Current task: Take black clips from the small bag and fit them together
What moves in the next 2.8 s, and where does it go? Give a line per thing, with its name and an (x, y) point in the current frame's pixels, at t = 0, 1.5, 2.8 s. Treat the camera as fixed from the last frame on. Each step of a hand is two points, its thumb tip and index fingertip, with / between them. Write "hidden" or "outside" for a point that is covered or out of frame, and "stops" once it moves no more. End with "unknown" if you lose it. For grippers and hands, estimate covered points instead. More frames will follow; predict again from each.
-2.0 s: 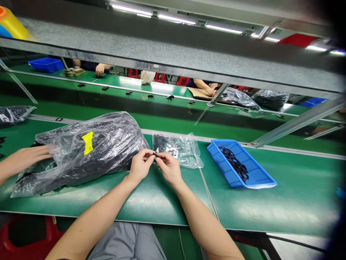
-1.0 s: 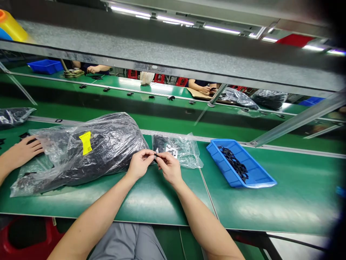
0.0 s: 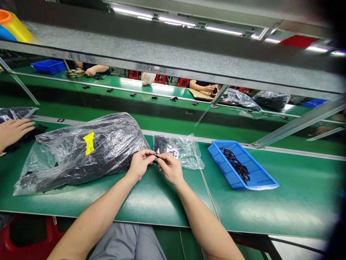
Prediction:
left hand: (155, 157)/(154, 153) (159, 161)/(156, 159) (159, 164)/(160, 161)
right hand: (158, 159)/(156, 157) (160, 159)/(163, 160) (174, 155)/(169, 154)

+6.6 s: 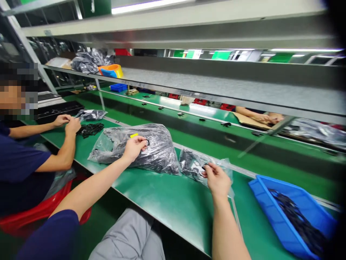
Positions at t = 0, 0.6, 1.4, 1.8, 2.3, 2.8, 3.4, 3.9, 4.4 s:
small black ring clip: (206, 167) (189, 167) (183, 170) stops
black plastic clip: (146, 142) (182, 164) (181, 169) stops
left hand: (147, 141)/(146, 140) (183, 166)/(182, 161) (182, 167)/(182, 165) (183, 167)/(182, 165) (182, 165)/(180, 164) (182, 165)/(181, 163) (183, 166)/(181, 164) (184, 168)/(184, 166) (184, 169)/(185, 166)
right hand: (205, 164)/(206, 163) (191, 167)/(190, 166) (184, 170)/(184, 168) (185, 169)/(184, 167) (185, 168)/(185, 165) (186, 167)/(186, 165) stops

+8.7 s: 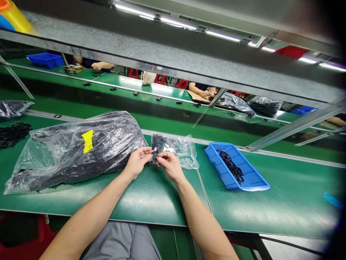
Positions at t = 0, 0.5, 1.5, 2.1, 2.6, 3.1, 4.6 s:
left hand: (153, 156)/(152, 150) (153, 155)/(152, 152) (154, 158)/(154, 156) (154, 158)/(155, 156) (154, 158)/(155, 157) (155, 160)/(156, 158) (153, 157)/(152, 157)

